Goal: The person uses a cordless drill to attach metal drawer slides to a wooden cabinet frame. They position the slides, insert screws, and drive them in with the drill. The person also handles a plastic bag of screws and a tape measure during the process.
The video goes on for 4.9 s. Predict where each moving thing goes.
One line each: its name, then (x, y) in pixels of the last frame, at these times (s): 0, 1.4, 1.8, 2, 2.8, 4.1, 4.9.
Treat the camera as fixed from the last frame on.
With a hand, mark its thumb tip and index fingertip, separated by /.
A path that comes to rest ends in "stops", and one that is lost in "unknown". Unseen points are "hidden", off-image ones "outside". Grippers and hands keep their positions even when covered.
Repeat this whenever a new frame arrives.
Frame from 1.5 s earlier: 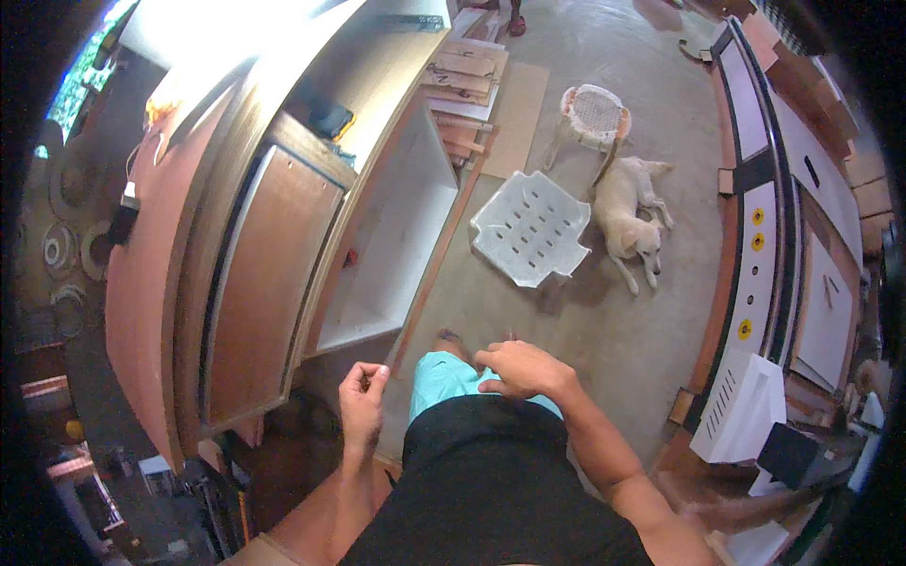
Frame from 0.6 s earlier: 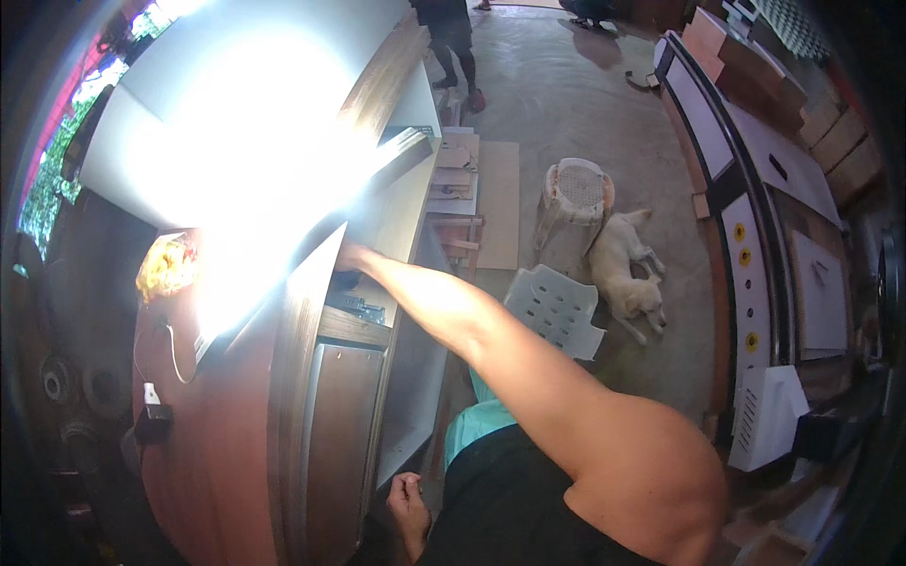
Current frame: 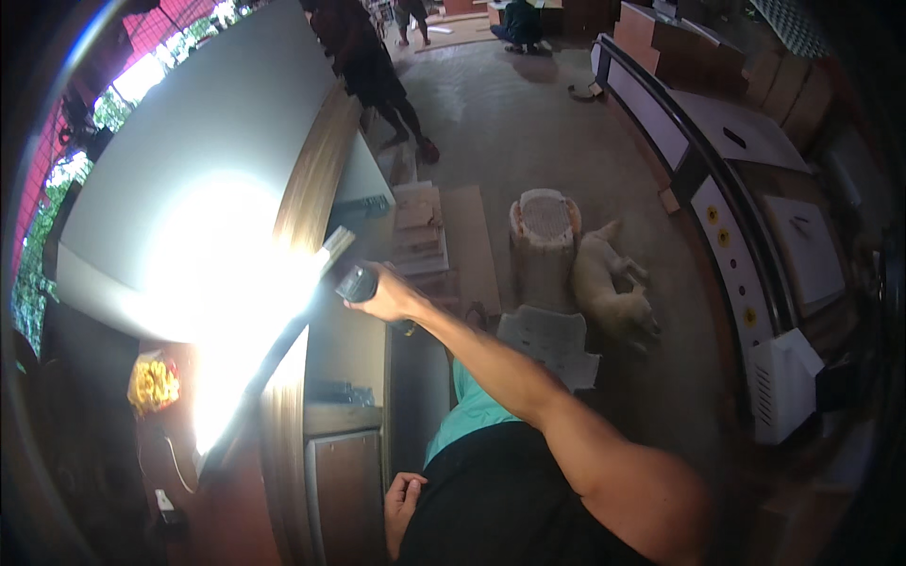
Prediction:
grey and yellow cordless drill: (362, 287) (438, 209) (493, 238) (502, 239) (489, 275) (516, 259) (508, 253)
left hand: (415, 478)/(424, 481) (494, 343)/(493, 347) (499, 341)/(499, 344) (498, 342)/(498, 346) (497, 384)/(499, 391) (329, 276)/(322, 271) (414, 251)/(416, 248)
right hand: (347, 302)/(349, 277) (443, 222)/(431, 231) (504, 236)/(484, 239) (514, 244)/(494, 245) (501, 280)/(494, 278) (526, 275)/(507, 265) (516, 269)/(496, 258)

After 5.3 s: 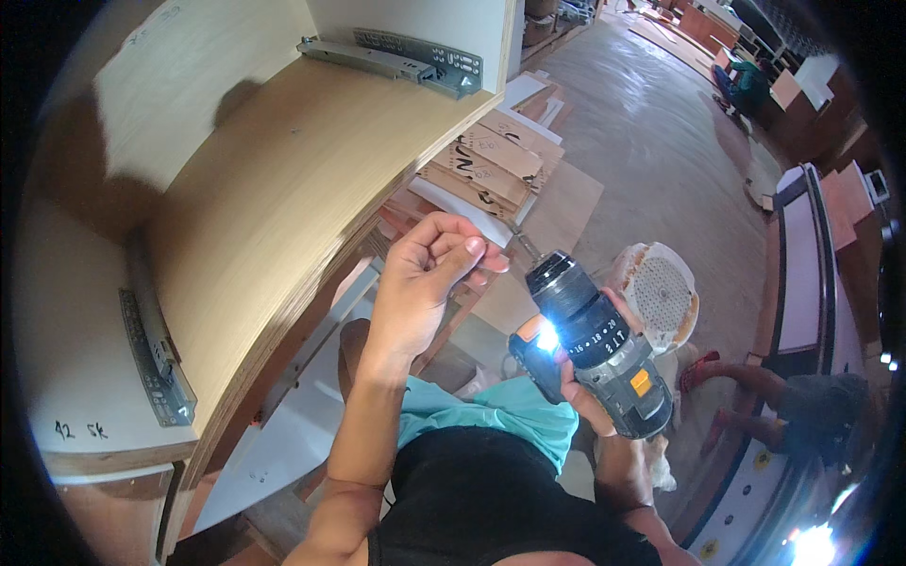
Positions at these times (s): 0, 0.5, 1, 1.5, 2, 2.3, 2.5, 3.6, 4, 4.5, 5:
grey and yellow cordless drill: (595, 347) (566, 366) (596, 378) (596, 345) (611, 363) (628, 370) (630, 371) (624, 366) stops
small screw: (488, 255) (461, 239) (480, 276) (499, 291) (549, 309) (595, 310) (607, 311) (595, 305) (589, 302) stops
left hand: (477, 238)/(480, 233) (440, 235)/(466, 227) (468, 269)/(476, 259) (431, 135)/(420, 151) (423, 105)/(436, 80) (434, 98)/(438, 88) (441, 93)/(438, 89) (441, 89)/(450, 88) stops
right hand: (556, 367)/(612, 285) (550, 409)/(584, 302) (572, 421)/(599, 329) (600, 393)/(586, 301) (618, 394)/(598, 357) (631, 405)/(617, 381) (636, 405)/(626, 381) (628, 399)/(618, 375) (624, 401)/(614, 373) (623, 401)/(613, 380) (622, 401)/(611, 381)

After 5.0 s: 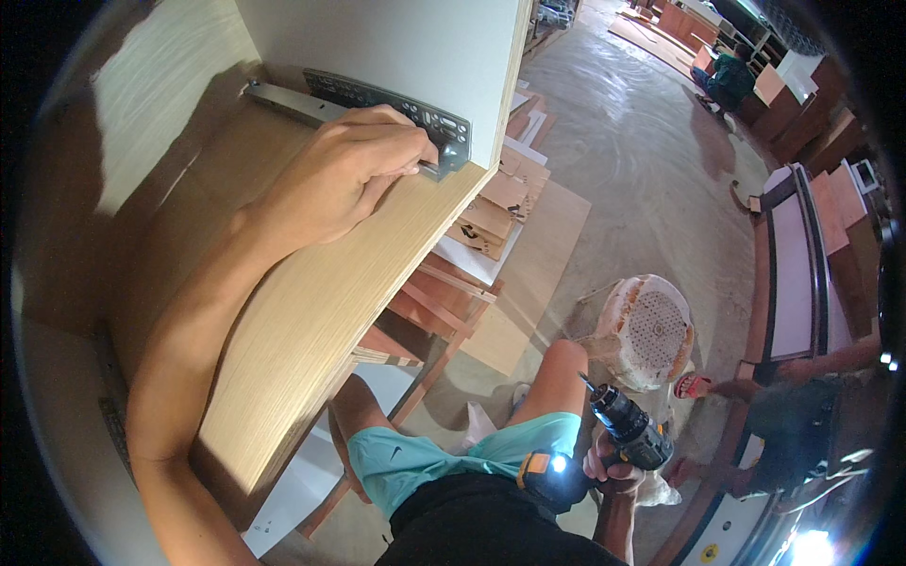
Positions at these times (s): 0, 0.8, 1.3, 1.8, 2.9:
grey and yellow cordless drill: (614, 440) (612, 440) (601, 436) (588, 430) (586, 423)
metal drawer slide: (362, 109) (358, 110) (362, 119) (337, 138) (358, 132)
small screw: (580, 375) (577, 378) (570, 378) (546, 377) (564, 369)
left hand: (407, 161)/(422, 156) (404, 166)/(418, 159) (269, 94)/(262, 67) (291, 146)/(280, 95) (316, 164)/(311, 99)
right hand: (615, 471)/(604, 449) (619, 478)/(605, 453) (605, 467)/(589, 443) (597, 456)/(581, 438) (601, 436)/(584, 423)

